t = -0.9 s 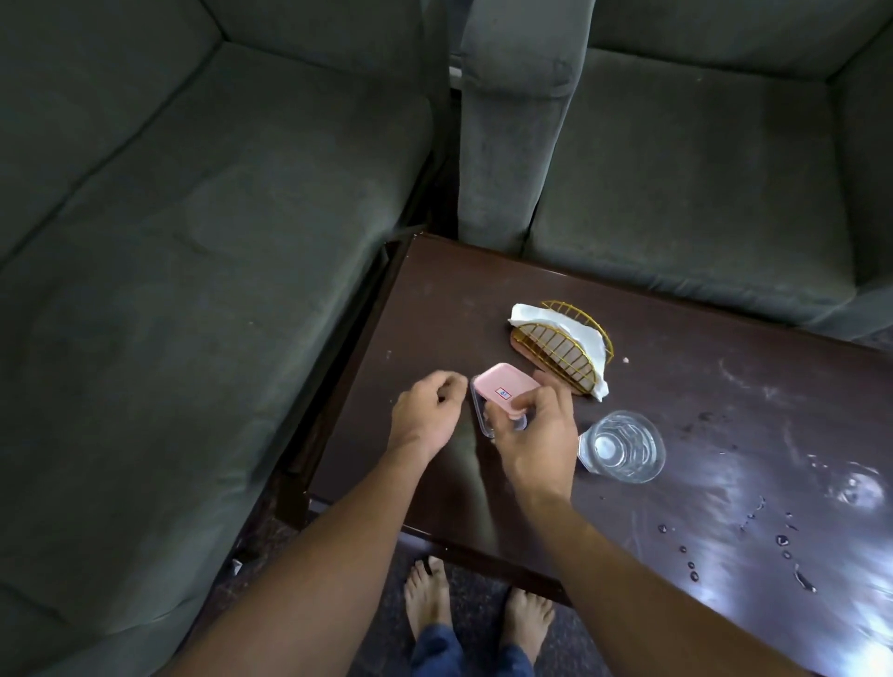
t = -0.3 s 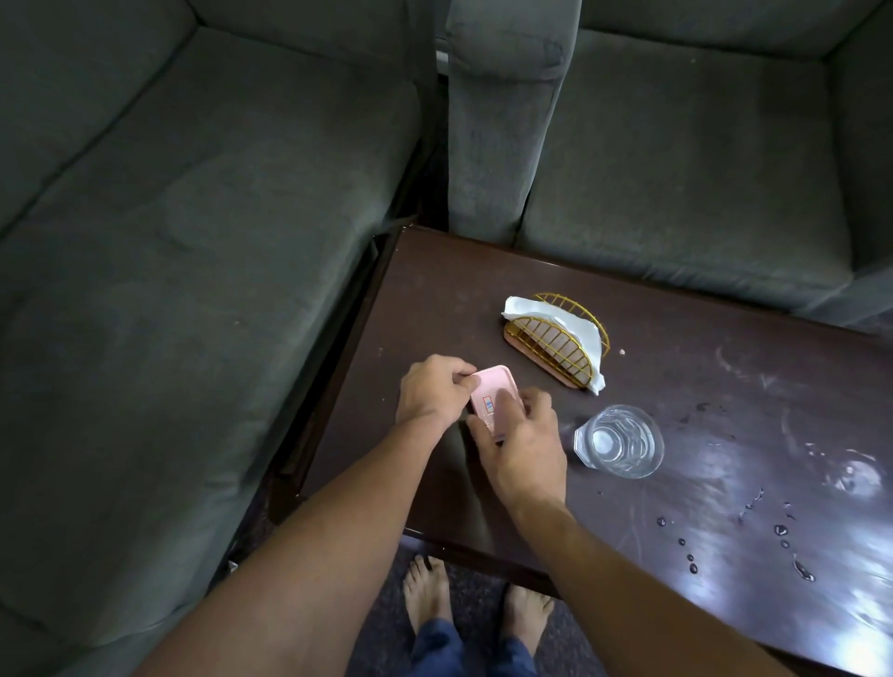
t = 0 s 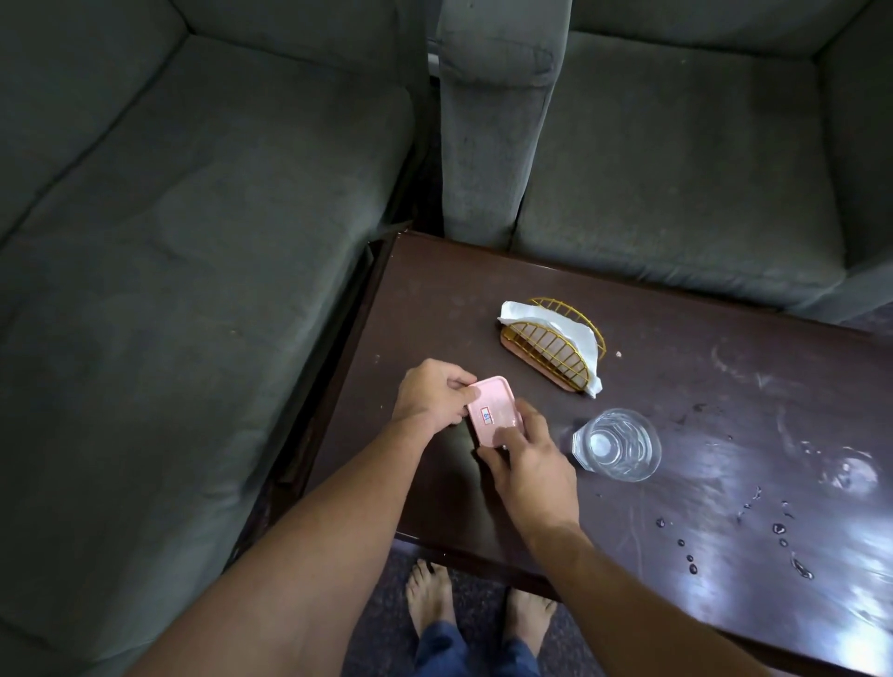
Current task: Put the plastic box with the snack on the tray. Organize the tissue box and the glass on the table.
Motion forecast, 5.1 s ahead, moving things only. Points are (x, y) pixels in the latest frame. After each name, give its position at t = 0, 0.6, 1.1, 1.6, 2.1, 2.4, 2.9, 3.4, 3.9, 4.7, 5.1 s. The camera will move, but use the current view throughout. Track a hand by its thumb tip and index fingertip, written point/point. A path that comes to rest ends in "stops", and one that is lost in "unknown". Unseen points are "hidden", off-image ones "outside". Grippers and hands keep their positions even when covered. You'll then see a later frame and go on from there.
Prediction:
small plastic box with pink lid: (493, 410) (491, 407) (494, 408) (633, 347) outside outside outside outside outside outside hidden
left hand: (472, 394)/(468, 378) (477, 389)/(467, 391) (481, 399)/(474, 400) (578, 338)/(561, 314) outside/(865, 229) outside outside outside outside outside (842, 212)/(826, 209)
right hand: (482, 457)/(502, 452) (489, 442)/(507, 421) (481, 447)/(505, 421) (640, 370)/(618, 339) outside outside outside outside outside outside (865, 230)/(841, 216)

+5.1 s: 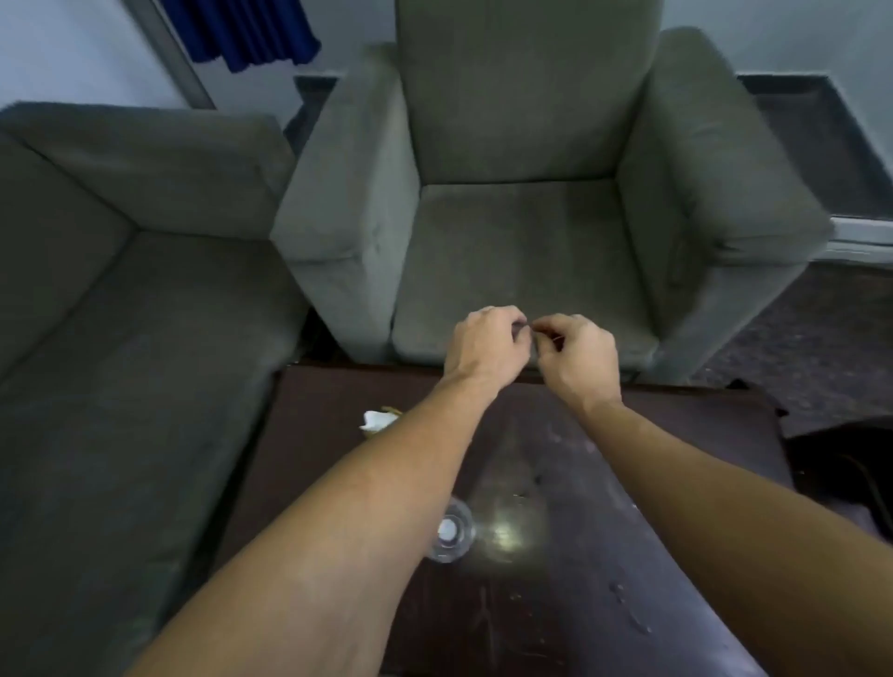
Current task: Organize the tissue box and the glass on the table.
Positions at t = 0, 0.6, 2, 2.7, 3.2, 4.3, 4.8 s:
gold wire holder with white tissues: (381, 422) (381, 422) (443, 428) stops
clear drinking glass: (449, 529) (449, 529) (449, 529) (449, 529) (445, 527) (501, 476) (527, 443)
left hand: (525, 328)/(526, 324) (379, 400)/(379, 388) (428, 413)/(429, 389) (399, 519)/(422, 484) (434, 570)/(426, 501) (491, 542)/(475, 483) (528, 513)/(506, 454)
right hand: (544, 338)/(532, 328) (427, 408)/(420, 399) (460, 426)/(449, 433) (496, 523)/(478, 489) (440, 579)/(464, 496) (477, 495)/(513, 463) (503, 461)/(541, 429)

